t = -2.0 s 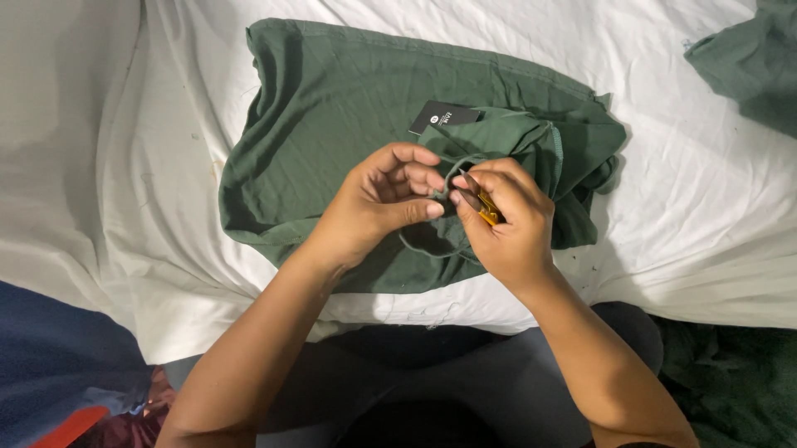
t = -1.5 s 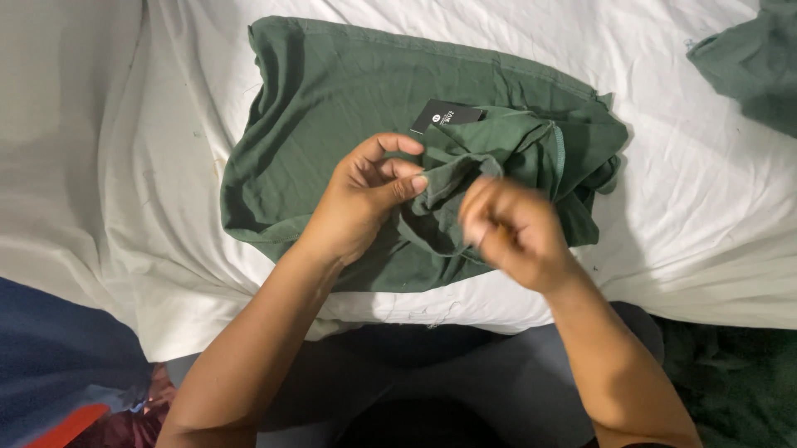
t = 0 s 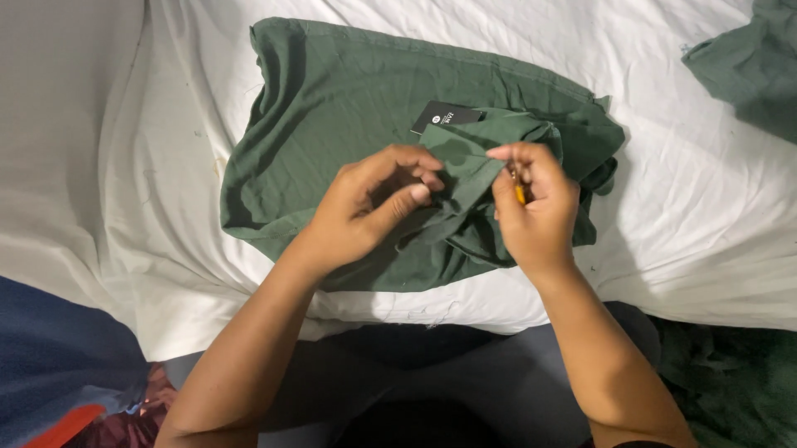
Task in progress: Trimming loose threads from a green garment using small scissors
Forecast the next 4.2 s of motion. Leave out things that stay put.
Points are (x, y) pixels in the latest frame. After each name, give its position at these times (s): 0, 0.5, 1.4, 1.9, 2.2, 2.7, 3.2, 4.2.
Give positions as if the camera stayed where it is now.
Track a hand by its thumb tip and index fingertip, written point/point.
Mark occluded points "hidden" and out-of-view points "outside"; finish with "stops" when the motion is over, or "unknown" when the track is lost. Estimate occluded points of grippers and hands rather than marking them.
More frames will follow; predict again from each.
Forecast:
small yellow-handled thread scissors: (519, 187) (539, 157) (512, 165) (498, 204) (492, 199) (497, 172) (456, 190) (454, 188)
left hand: (431, 193)/(442, 167) (442, 217)/(440, 187) (422, 176)/(421, 170) (442, 205)/(437, 195) (451, 212)/(443, 198) (434, 192)/(430, 179) (423, 185)/(423, 172) (422, 185)/(425, 170)
right hand: (501, 173)/(492, 156) (488, 167)/(495, 143) (480, 165)/(476, 152) (459, 197)/(460, 189) (454, 201)/(457, 196) (493, 187)/(475, 169) (457, 202)/(450, 178) (459, 198)/(452, 182)

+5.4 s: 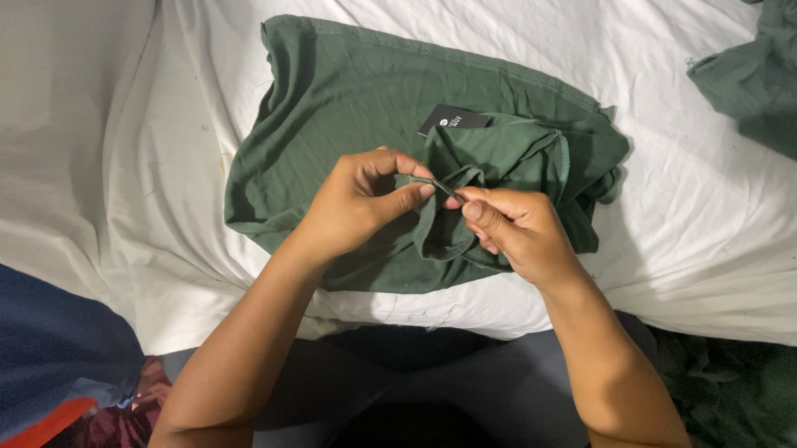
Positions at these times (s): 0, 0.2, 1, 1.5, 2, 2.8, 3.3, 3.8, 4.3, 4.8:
small yellow-handled thread scissors: (458, 197) (459, 191) (456, 193) (467, 190) (465, 190) (462, 194) (465, 191) (463, 191) (462, 191) (571, 131)
left hand: (428, 196)/(431, 181) (427, 189)/(431, 179) (423, 188)/(432, 181) (425, 188)/(433, 179) (428, 185)/(433, 173) (435, 184)/(433, 174) (436, 187)/(431, 175) (425, 180)/(436, 173) (426, 181)/(436, 177) (354, 115)/(347, 121)
right hand: (469, 206)/(453, 193) (471, 201)/(453, 192) (459, 205)/(458, 187) (466, 201)/(468, 181) (464, 204)/(467, 182) (467, 205)/(463, 189) (467, 204)/(465, 184) (467, 204)/(467, 184) (466, 203)/(464, 187) (577, 145)/(546, 144)

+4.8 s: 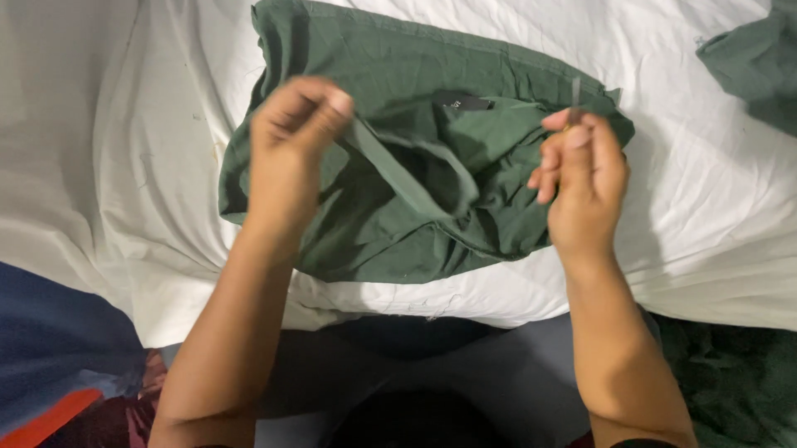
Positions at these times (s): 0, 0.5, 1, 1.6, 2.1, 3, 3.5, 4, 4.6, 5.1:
green shirt with black tag: (421, 143) (433, 150) (426, 147) (432, 151) (426, 146) (430, 137) (432, 145) (427, 145) (435, 135) (430, 139)
small yellow-handled thread scissors: (574, 115) (565, 123) (506, 156) (543, 232) (558, 165) (557, 142) (618, 117) (545, 135) (736, 127) (607, 134)
left hand: (348, 100)/(341, 107) (265, 67)/(261, 71) (396, 164)/(403, 120) (297, 71)/(298, 67) (401, 169)/(399, 153) (460, 202)/(495, 187) (420, 176)/(417, 175) (399, 143)/(401, 129) (152, 48)/(158, 54) (356, 188)/(321, 66)
right hand: (581, 129)/(549, 129) (547, 132)/(557, 131) (496, 160)/(511, 151) (497, 257)/(516, 260) (530, 166)/(527, 149) (525, 147)/(518, 134) (594, 107)/(582, 111) (531, 141)/(535, 119) (717, 108)/(730, 100) (549, 149)/(582, 94)

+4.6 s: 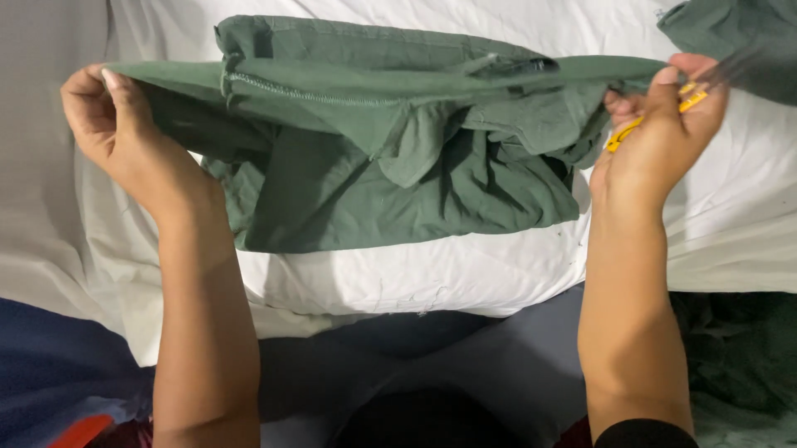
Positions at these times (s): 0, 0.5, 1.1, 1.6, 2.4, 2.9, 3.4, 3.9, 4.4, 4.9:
green shirt with black tag: (392, 131) (393, 136) (395, 143) (395, 142) (388, 139) (389, 140) (382, 140) (380, 145) (384, 139) (390, 135)
small yellow-handled thread scissors: (687, 93) (564, 113) (612, 108) (509, 138) (566, 118) (541, 89) (498, 277) (446, 182) (510, 139) (485, 200)
left hand: (110, 75)/(116, 81) (326, 191)/(279, 76) (251, 158)/(243, 144) (327, 163)/(318, 129) (327, 142)/(320, 124) (279, 142)/(309, 128) (304, 162)/(317, 144) (338, 220)/(330, 207) (376, 191)/(367, 199) (275, 209)/(291, 156)
right hand: (667, 77)/(677, 67) (508, 134)/(539, 77) (578, 105)/(577, 101) (487, 156)/(487, 136) (534, 119)/(529, 110) (517, 87)/(511, 88) (464, 316)/(437, 315) (439, 186)/(432, 171) (490, 125)/(493, 126) (478, 254)/(482, 191)

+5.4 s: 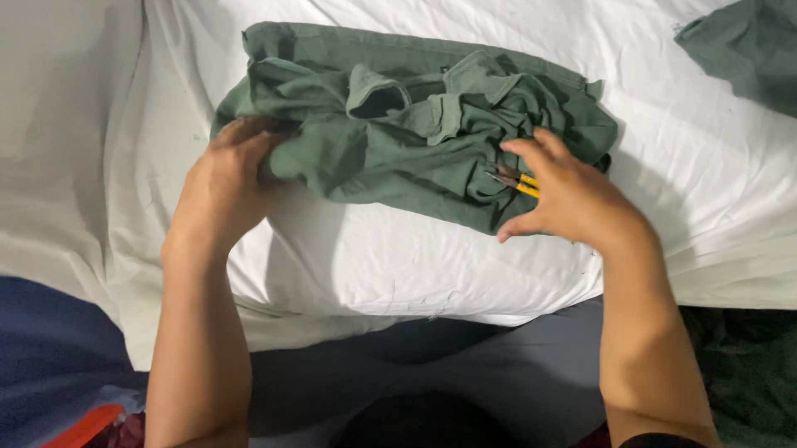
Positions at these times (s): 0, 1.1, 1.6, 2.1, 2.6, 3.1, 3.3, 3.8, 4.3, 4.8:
green shirt with black tag: (417, 122) (422, 123) (414, 112) (405, 108) (412, 105) (417, 104) stops
small yellow-handled thread scissors: (518, 182) (657, 109) (635, 106) (575, 136) (554, 137) (534, 152) (445, 184) (433, 181) (441, 172) (432, 208)
left hand: (284, 179)/(294, 138) (229, 112)/(214, 88) (229, 107)/(224, 101) (242, 143)/(216, 57) (271, 114)/(281, 113) (303, 122)/(286, 135) (312, 119)/(302, 158) (321, 128)/(318, 165) (335, 132)/(325, 152) (352, 136)/(354, 137)
right hand: (498, 244)/(506, 145) (637, 93)/(635, 106) (611, 109)/(616, 99) (526, 140)/(550, 106) (533, 137)/(543, 127) (488, 141)/(507, 126) (399, 202)/(414, 154) (408, 176)/(409, 168) (412, 178)/(414, 168) (391, 194)/(397, 175)

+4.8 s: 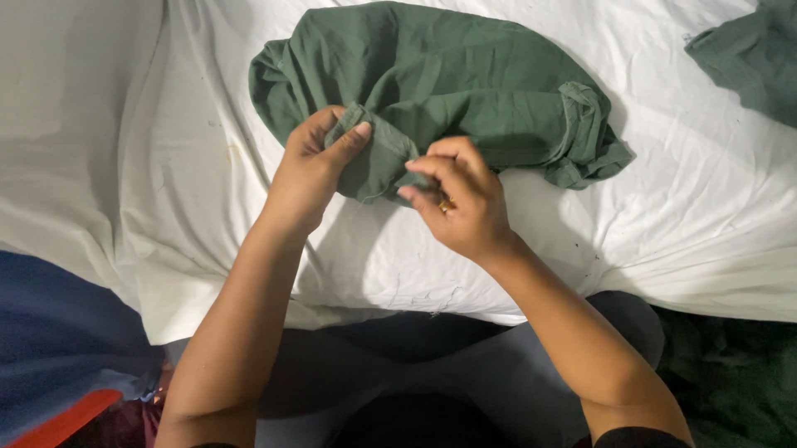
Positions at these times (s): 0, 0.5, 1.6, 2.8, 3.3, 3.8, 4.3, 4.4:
green shirt with black tag: (436, 100) (435, 99) (428, 104) (423, 103) (415, 103) (420, 99) (435, 100) (434, 102)
small yellow-handled thread scissors: (443, 202) (449, 221) (406, 275) (533, 148) (595, 131) (579, 121) stops
left hand: (368, 127)/(369, 129) (374, 129)/(374, 136) (371, 132)/(367, 143) (206, 66)/(216, 112) (177, 67)/(185, 110) (249, 86)/(242, 67) (346, 151)/(362, 111) (319, 121)/(335, 97)
right hand: (404, 186)/(411, 167) (423, 208)/(418, 214) (401, 255)/(390, 249) (504, 182)/(524, 127) (572, 131)/(566, 135) (557, 128)/(564, 135) stops

